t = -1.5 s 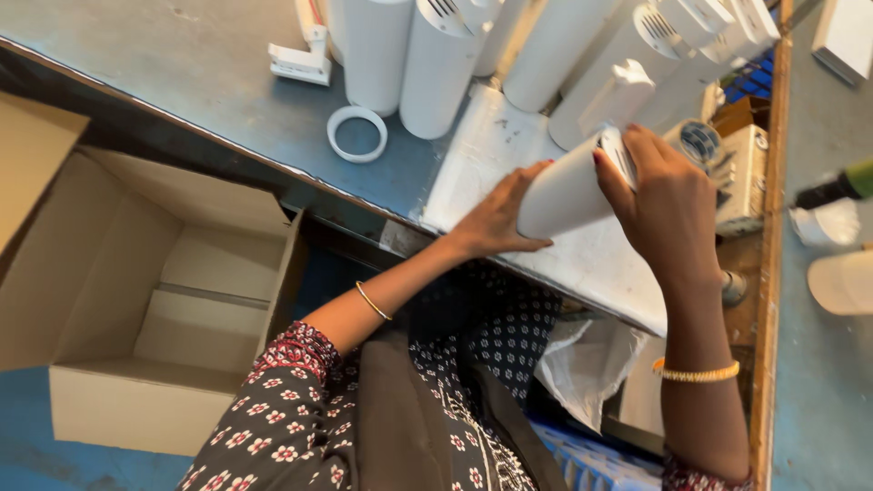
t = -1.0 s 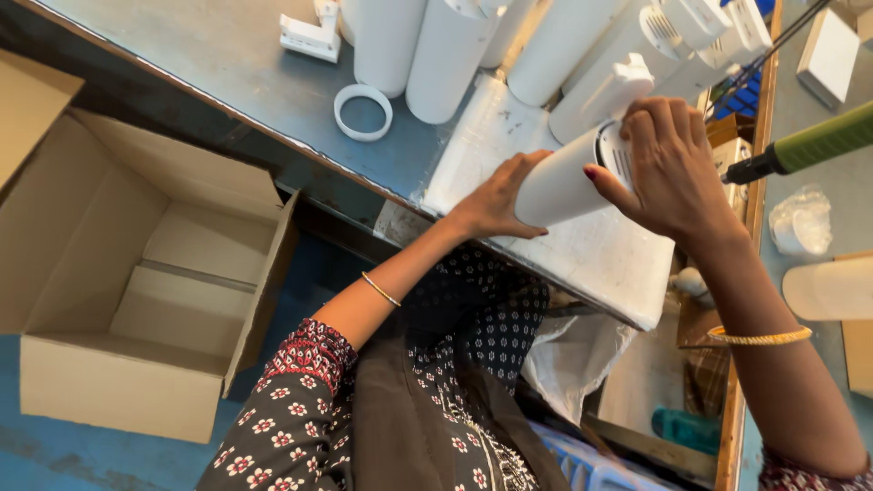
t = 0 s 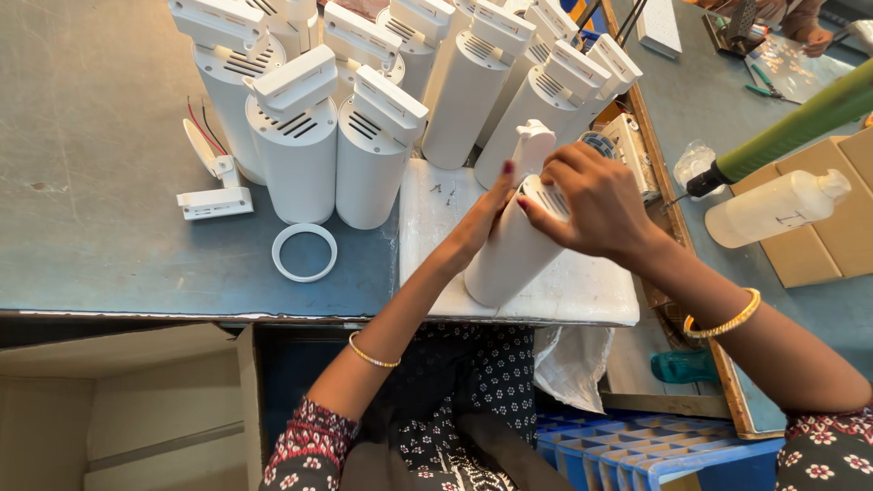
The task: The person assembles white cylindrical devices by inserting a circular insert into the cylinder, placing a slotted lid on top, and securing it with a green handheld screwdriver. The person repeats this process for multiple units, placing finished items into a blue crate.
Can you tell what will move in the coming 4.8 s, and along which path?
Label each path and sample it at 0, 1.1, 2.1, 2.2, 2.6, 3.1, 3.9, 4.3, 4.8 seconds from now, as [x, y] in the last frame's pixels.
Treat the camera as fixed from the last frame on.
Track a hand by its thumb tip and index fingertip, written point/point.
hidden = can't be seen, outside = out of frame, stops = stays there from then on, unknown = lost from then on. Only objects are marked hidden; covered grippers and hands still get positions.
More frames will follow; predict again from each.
white cylindrical housing: [516, 248] [540, 264] [539, 263] [539, 263] [544, 261] [544, 260] [541, 264] stops
white slotted lid with track adapter: [537, 166] [548, 181] [549, 184] [548, 185] [550, 183] [549, 182] [554, 172] [557, 174] [559, 154]
green electric screwdriver: [791, 130] [860, 97] [812, 83] [809, 85] [810, 70] [782, 81] [769, 63] [777, 76] [820, 73]
left hand: [511, 170]/[541, 192] [542, 178]/[548, 203] [543, 180]/[549, 208] [543, 181]/[550, 209] [546, 181]/[553, 212] [546, 181]/[552, 205] [547, 174]/[548, 186] [551, 176]/[552, 190] [541, 158]/[555, 169]
right hand: [524, 203]/[553, 185] [799, 98]/[800, 93] [758, 75]/[744, 81] [761, 75]/[747, 81] [758, 61]/[757, 60] [718, 72]/[757, 53] [722, 59]/[758, 38] [739, 66]/[772, 42] [785, 54]/[787, 49]

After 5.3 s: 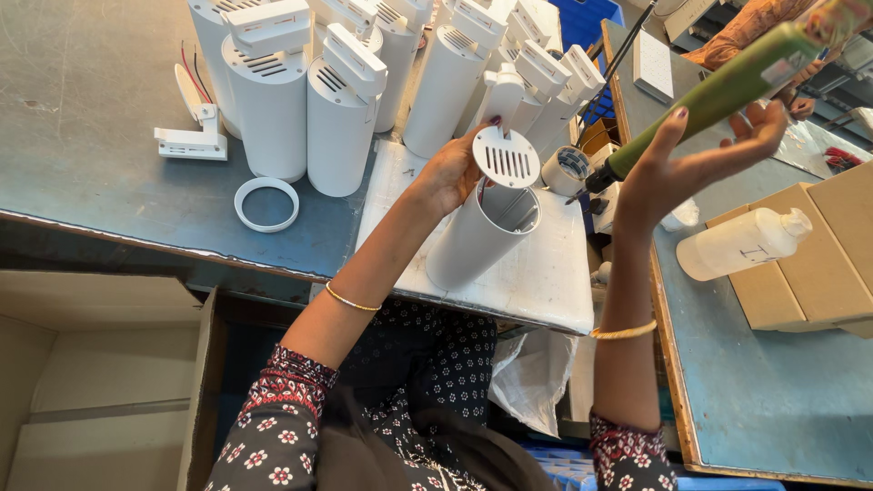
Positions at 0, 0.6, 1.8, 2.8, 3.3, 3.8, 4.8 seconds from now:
white slotted lid with track adapter: [505, 127] [520, 118] [538, 53] [150, 408] [179, 386] stops
white lid with track adapter and wires: [192, 130] [192, 130] [192, 130] [192, 130] [192, 130] [176, 245] [160, 353]
green electric screwdriver: [716, 98] [663, 101] stops
left hand: [488, 120]/[504, 137] [498, 106]/[519, 120] [522, 77]/[527, 83] [150, 395]/[129, 401] [85, 190]/[53, 166] unknown
right hand: [679, 123]/[758, 115] [567, 137]/[551, 131] [554, 110]/[556, 105] [386, 213]/[385, 209] [385, 212]/[386, 209] [393, 210]/[393, 206] [399, 201]/[399, 196]

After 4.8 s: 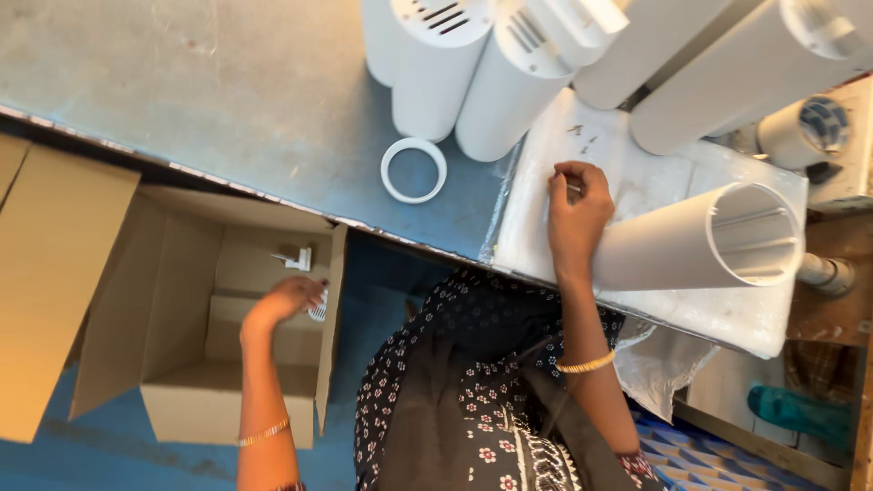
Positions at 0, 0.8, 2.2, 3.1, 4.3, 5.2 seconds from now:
white cylindrical housing: [696, 243] [676, 250] [679, 324] [675, 275] [656, 286] [672, 346]
left hand: [326, 284]/[327, 297] [638, 310]/[633, 196] [681, 378]/[766, 338] [662, 270]/[629, 226] [663, 292]/[627, 233] [667, 296]/[641, 268]
right hand: [556, 176]/[557, 169] [695, 322]/[706, 312] [738, 372]/[749, 347] [726, 289]/[711, 258] [688, 261]/[696, 275] [689, 349]/[771, 315]

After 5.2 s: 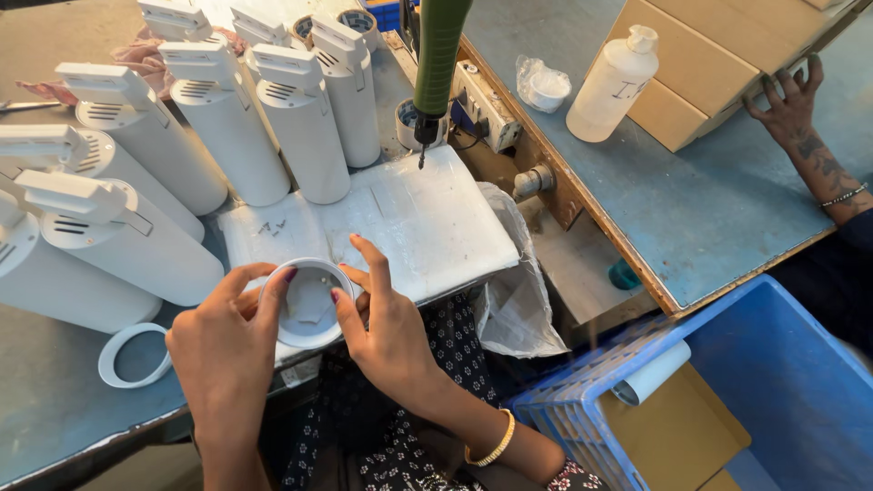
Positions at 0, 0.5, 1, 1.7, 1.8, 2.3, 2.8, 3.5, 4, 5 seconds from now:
white cylindrical housing: [308, 303] [339, 303] [312, 297] [265, 300] [260, 296] [246, 303] [257, 284] [212, 322] [230, 311] [211, 318]
left hand: [285, 275]/[271, 270] [313, 307]/[296, 275] [279, 285]/[267, 278] [233, 272]/[223, 277] [223, 269]/[212, 273] [207, 293]/[213, 287] [212, 273]/[218, 269] [199, 292]/[198, 280] [206, 321]/[206, 276] [193, 288]/[200, 270]
right hand: [337, 295]/[358, 234] [344, 270]/[377, 222] [341, 277]/[355, 231] [297, 287]/[325, 235] [300, 285]/[326, 236] [298, 278]/[335, 275] [316, 279]/[314, 263] [221, 296]/[255, 282] [217, 281]/[263, 285] [238, 312]/[254, 262]

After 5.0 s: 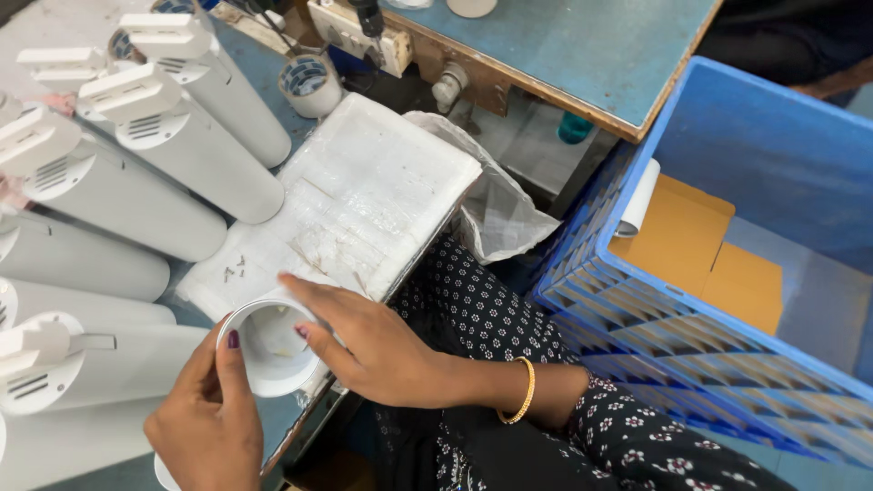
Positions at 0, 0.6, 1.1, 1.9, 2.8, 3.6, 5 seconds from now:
white cylindrical housing: [273, 346] [305, 308] [328, 294] [337, 300] [309, 292] [307, 281] [335, 277]
left hand: [234, 335]/[226, 317] [264, 312]/[257, 293] [298, 308]/[276, 290] [299, 291]/[289, 293] [266, 294]/[268, 288] [265, 293]/[262, 273] [291, 285]/[281, 260]
right hand: [299, 323]/[284, 270] [311, 286]/[292, 235] [313, 255]/[317, 219] [344, 261]/[342, 219] [319, 265]/[311, 215] [315, 245]/[308, 198] [328, 241]/[324, 214]

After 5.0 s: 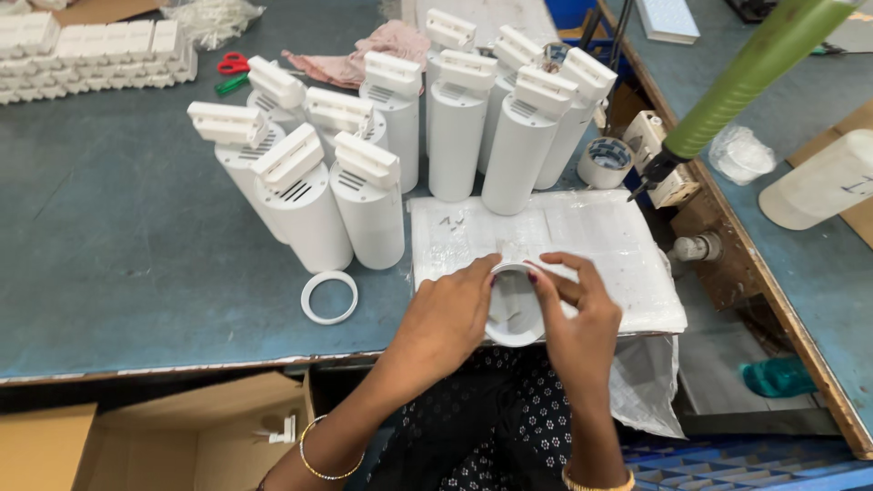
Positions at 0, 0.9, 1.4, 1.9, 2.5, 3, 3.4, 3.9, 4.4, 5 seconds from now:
white cylindrical housing: [514, 304] [539, 285] [549, 277] [562, 273] [537, 270] [544, 280] [537, 269] [533, 289] stops
left hand: [491, 281]/[493, 258] [554, 326]/[543, 239] [560, 321]/[549, 234] [569, 320]/[558, 231] [546, 319]/[535, 235] [546, 331]/[541, 244] [544, 320]/[535, 235] [544, 329]/[533, 243] [544, 329]/[539, 244] [547, 335]/[540, 248]
right hand: [534, 277]/[548, 258] [544, 273]/[542, 254] [559, 253]/[567, 238] [579, 252]/[584, 234] [556, 254]/[568, 238] [557, 260]/[568, 245] [554, 268]/[570, 237] [544, 278]/[537, 264] [543, 280]/[535, 261] [553, 281]/[552, 257]

